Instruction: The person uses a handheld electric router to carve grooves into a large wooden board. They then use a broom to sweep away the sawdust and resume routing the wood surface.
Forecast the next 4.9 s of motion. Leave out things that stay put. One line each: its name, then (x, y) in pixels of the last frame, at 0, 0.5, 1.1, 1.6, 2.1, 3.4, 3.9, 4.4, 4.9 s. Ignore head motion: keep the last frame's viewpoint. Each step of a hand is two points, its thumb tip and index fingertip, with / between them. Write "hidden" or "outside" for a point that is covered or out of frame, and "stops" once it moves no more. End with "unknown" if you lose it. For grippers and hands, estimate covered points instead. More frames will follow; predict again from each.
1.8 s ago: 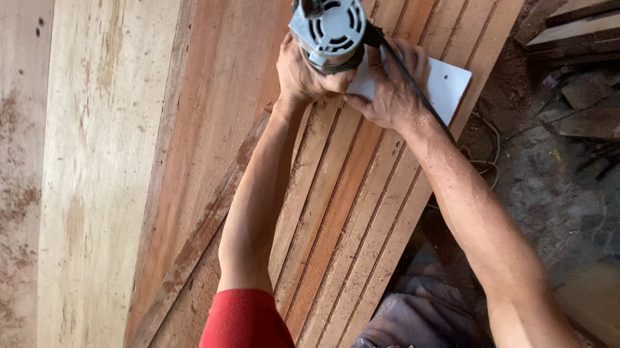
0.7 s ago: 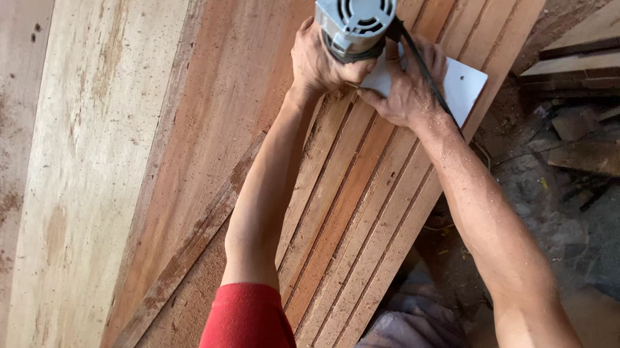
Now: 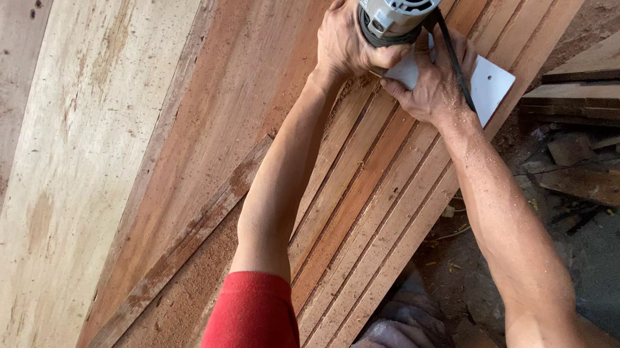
electric router with guide plate: (393, 27) (400, 10) outside outside outside outside outside outside outside
left hand: (406, 52)/outside (417, 33)/outside (427, 10)/outside outside outside outside outside outside outside
right hand: (387, 87)/(425, 32) (394, 74)/(433, 17) (401, 57)/outside (405, 45)/outside (414, 40)/outside (429, 11)/outside (436, 0)/outside outside outside

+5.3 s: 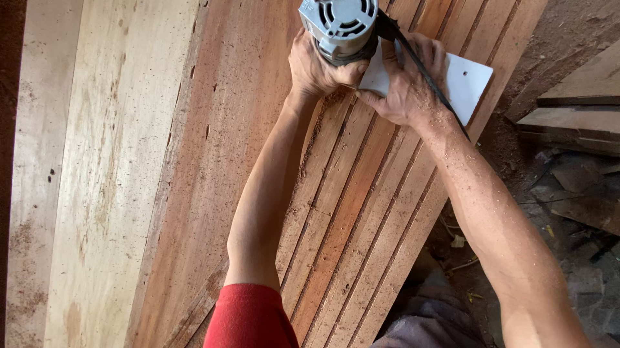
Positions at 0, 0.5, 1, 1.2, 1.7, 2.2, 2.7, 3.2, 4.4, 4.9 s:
electric router with guide plate: (345, 43) (352, 29) (358, 13) (359, 5) outside outside outside outside outside outside
left hand: (368, 70)/(345, 25) (375, 49)/(350, 11) (383, 34)/outside (384, 28)/outside (386, 18)/outside (390, 8)/outside (392, 6)/outside outside outside outside
right hand: (358, 96)/(387, 35) (364, 82)/(395, 23) (370, 71)/(401, 11) (373, 66)/(405, 4) (374, 58)/outside (374, 53)/outside (379, 54)/outside (384, 33)/outside (400, 1)/outside outside

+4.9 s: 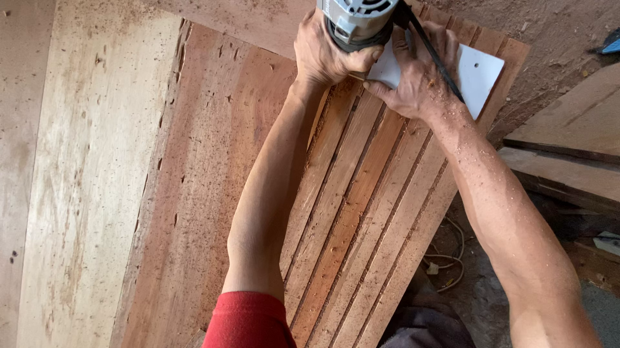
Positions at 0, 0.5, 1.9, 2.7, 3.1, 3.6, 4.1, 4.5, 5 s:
electric router with guide plate: (360, 31) (372, 10) outside outside (493, 41) (384, 293) outside outside outside
left hand: (383, 54)/(350, 1) (394, 26)/outside outside outside (506, 90)/outside (414, 328)/(348, 270) outside (281, 288)/(282, 278) outside/(244, 347)
right hand: (369, 89)/(398, 26) (378, 65)/(410, 1) (393, 38)/outside (400, 9)/outside (441, 116)/(450, 58) (381, 328)/(382, 282) outside outside outside

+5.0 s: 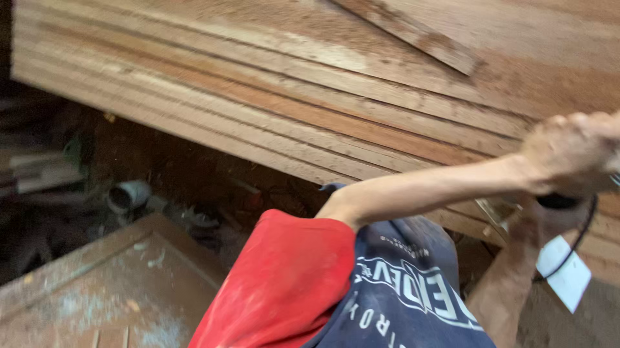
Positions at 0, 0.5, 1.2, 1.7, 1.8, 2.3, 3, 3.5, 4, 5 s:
electric router with guide plate: (564, 196) (510, 185) (526, 183) (576, 219) (581, 216) (569, 234) (572, 246) (567, 247) (501, 224) (457, 185)
left hand: outside/(615, 132) outside outside (458, 108)/(457, 100) (456, 111)/(457, 97) (353, 72)/(356, 69) (308, 58)/(306, 59) (468, 115)/(486, 103) (570, 135)/(606, 130) outside
right hand: (531, 171)/(578, 157) (542, 184)/(581, 178) (604, 212)/outside outside outside outside/(608, 203) outside/(606, 210) outside outside/(602, 202) outside/(608, 211)

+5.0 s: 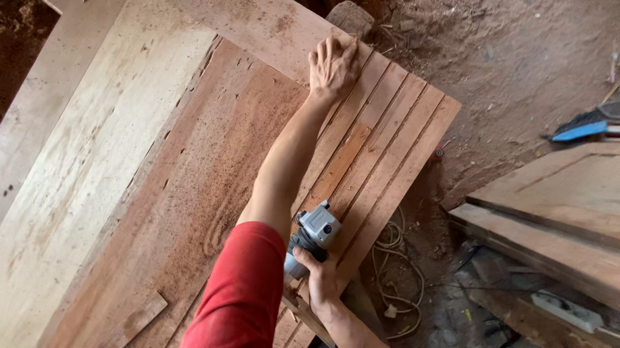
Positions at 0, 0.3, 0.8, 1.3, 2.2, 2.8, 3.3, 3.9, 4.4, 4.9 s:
electric router with guide plate: (306, 249) (309, 225) hidden hidden (375, 165) (375, 165) (375, 165) (375, 165) hidden hidden
long thin wooden strip: (131, 326) (131, 326) (131, 326) (131, 326) (131, 326) outside (231, 323) outside outside outside
left hand: (355, 59)/(352, 45) (273, 177)/(273, 168) outside outside outside outside outside outside outside outside

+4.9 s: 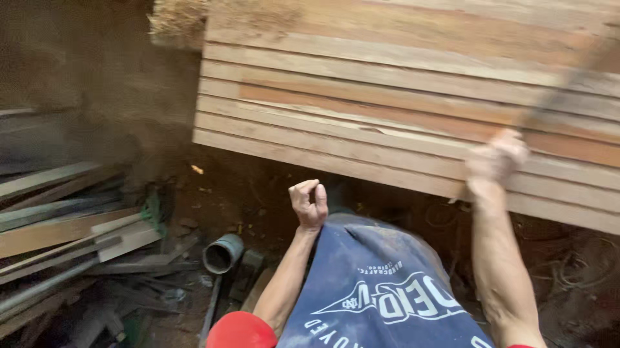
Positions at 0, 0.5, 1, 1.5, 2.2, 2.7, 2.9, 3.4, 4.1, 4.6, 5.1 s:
long thin wooden strip: (552, 92) (162, 79) (450, 61) (301, 54) (609, 243) outside outside outside (582, 173) (219, 129) (446, 157)
left hand: (320, 184)/(316, 181) (246, 133)/(237, 129) (257, 113)/(243, 101) (275, 132)/(268, 127) (391, 125)/(394, 96) (392, 124)/(395, 96) (392, 124)/(394, 97) (381, 124)/(381, 98) (301, 128)/(279, 107) (284, 138)/(277, 139) (286, 127)/(278, 121)
right hand: (484, 146)/(486, 138) (290, 154)/(285, 139) (427, 142)/(431, 125) (373, 152)/(373, 146) (506, 270)/(495, 269) (510, 258)/(493, 259) (507, 254)/(490, 259) (562, 208)/(559, 206) (566, 183)/(579, 171) (308, 138)/(295, 128) (486, 145)/(485, 133)

